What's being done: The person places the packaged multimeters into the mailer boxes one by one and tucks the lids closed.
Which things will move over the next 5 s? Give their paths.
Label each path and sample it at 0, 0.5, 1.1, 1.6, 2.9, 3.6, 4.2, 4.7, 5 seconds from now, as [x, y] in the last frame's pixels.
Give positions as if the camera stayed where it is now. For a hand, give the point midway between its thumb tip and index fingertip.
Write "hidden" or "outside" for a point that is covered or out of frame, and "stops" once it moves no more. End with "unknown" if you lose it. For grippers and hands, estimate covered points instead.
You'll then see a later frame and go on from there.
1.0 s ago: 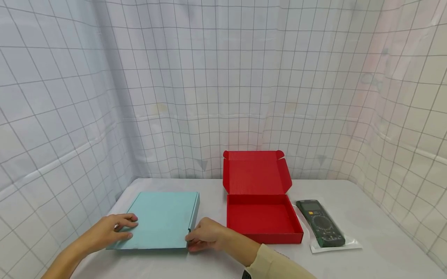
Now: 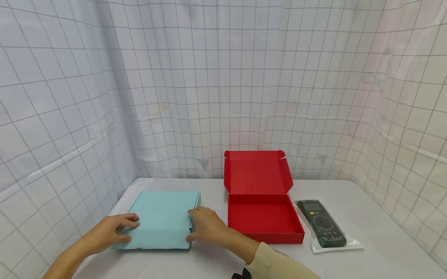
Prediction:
light blue mailer box: [160, 220] [160, 219] [160, 219] [159, 219] [160, 215] [160, 215] [164, 213] [178, 205] [183, 203]
left hand: [130, 233] [130, 232] [121, 228] [121, 228] [123, 227] [123, 228] [127, 224] [143, 215] [149, 213]
right hand: [180, 227] [174, 228] [174, 230] [175, 230] [176, 226] [175, 226] [179, 222] [191, 214] [197, 212]

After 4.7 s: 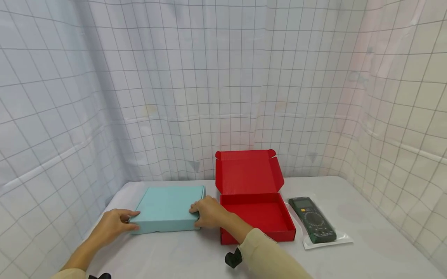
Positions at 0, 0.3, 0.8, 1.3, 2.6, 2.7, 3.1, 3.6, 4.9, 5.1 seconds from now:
light blue mailer box: [169, 208] [175, 206] stops
left hand: [133, 221] [139, 218] [142, 215] [142, 215] [161, 188] [163, 188] [173, 186] [189, 190] [215, 216] [215, 218]
right hand: [184, 217] [189, 215] [191, 213] [191, 212] [214, 187] [217, 186] [229, 182] [245, 180] [283, 188] [287, 193]

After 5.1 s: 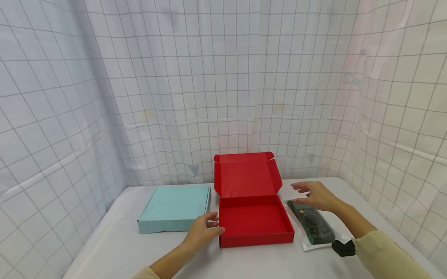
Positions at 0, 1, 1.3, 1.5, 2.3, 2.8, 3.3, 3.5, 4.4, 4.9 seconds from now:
multimeter in clear plastic bag: [312, 222] [312, 222] [312, 222] [313, 222] [314, 220] [318, 211] [321, 200] [319, 195] [286, 193] [268, 199]
right hand: [285, 194] [300, 211] [300, 214] [300, 215] [304, 213] [310, 204] [313, 194] [311, 189] [277, 189] [261, 196]

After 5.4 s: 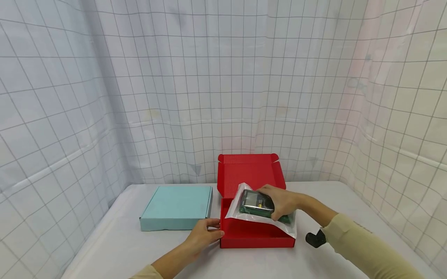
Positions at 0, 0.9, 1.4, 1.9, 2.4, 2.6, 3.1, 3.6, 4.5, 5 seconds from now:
multimeter in clear plastic bag: [263, 208] [257, 217] [254, 219] [254, 221] stops
left hand: [217, 226] [216, 226] [216, 226] [216, 226] [216, 226] [217, 226] [216, 225] [216, 223] [209, 194] [203, 176]
right hand: [255, 206] [246, 217] [242, 219] [243, 222] [244, 221] [243, 220] [242, 216] [245, 208] [256, 190] [263, 178]

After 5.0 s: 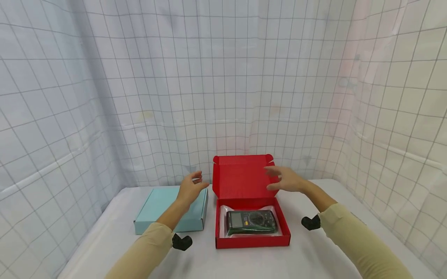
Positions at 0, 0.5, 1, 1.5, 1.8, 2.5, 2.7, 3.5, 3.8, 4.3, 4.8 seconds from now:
left hand: [198, 177] [203, 175] [211, 178] [213, 178] [212, 179] [215, 182] [214, 183] [215, 186] [215, 189] [215, 192] [216, 197]
right hand: [258, 178] [268, 173] [265, 176] [263, 177] [264, 178] [264, 180] [265, 180] [266, 183] [267, 185] [267, 189] [268, 192]

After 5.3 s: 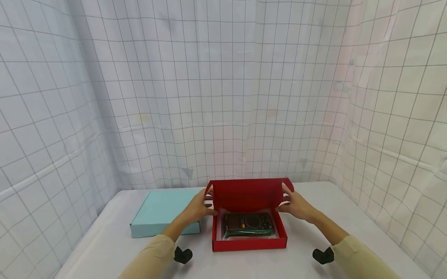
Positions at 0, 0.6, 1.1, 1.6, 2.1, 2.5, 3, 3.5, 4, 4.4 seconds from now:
red mailer box: [249, 213] [248, 214] [249, 218] [249, 221] [249, 223] stops
left hand: [211, 201] [206, 200] [207, 204] [204, 201] [204, 207] [205, 208] [207, 212] [209, 217] [209, 221] [209, 225]
right hand: [267, 196] [271, 195] [270, 199] [273, 200] [274, 204] [274, 206] [274, 209] [273, 213] [272, 216] [270, 220]

